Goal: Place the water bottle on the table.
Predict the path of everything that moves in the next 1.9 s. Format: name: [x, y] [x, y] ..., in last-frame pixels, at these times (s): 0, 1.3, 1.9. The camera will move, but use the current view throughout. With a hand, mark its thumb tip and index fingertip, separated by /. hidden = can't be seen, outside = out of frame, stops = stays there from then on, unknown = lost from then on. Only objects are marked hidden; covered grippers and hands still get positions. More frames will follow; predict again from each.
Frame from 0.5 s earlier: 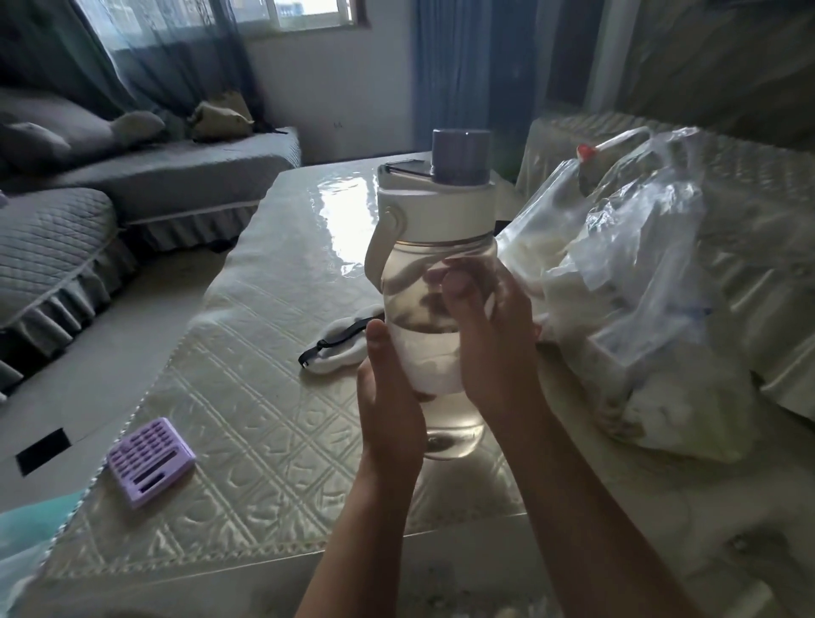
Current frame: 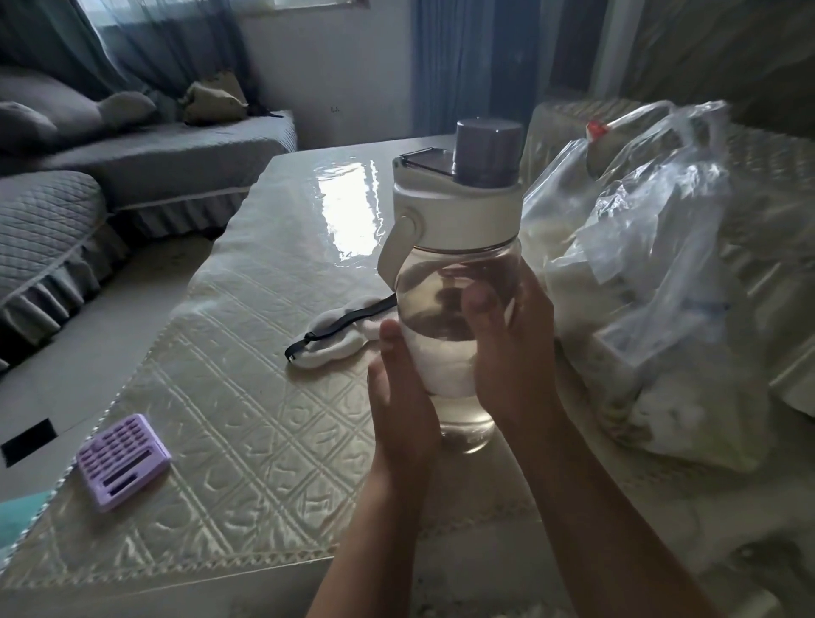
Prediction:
left hand: [379, 317]/[449, 297] [381, 328]/[449, 314] [377, 320]/[446, 303]
right hand: [472, 270]/[459, 264] [473, 292]/[469, 261] [478, 292]/[466, 264]

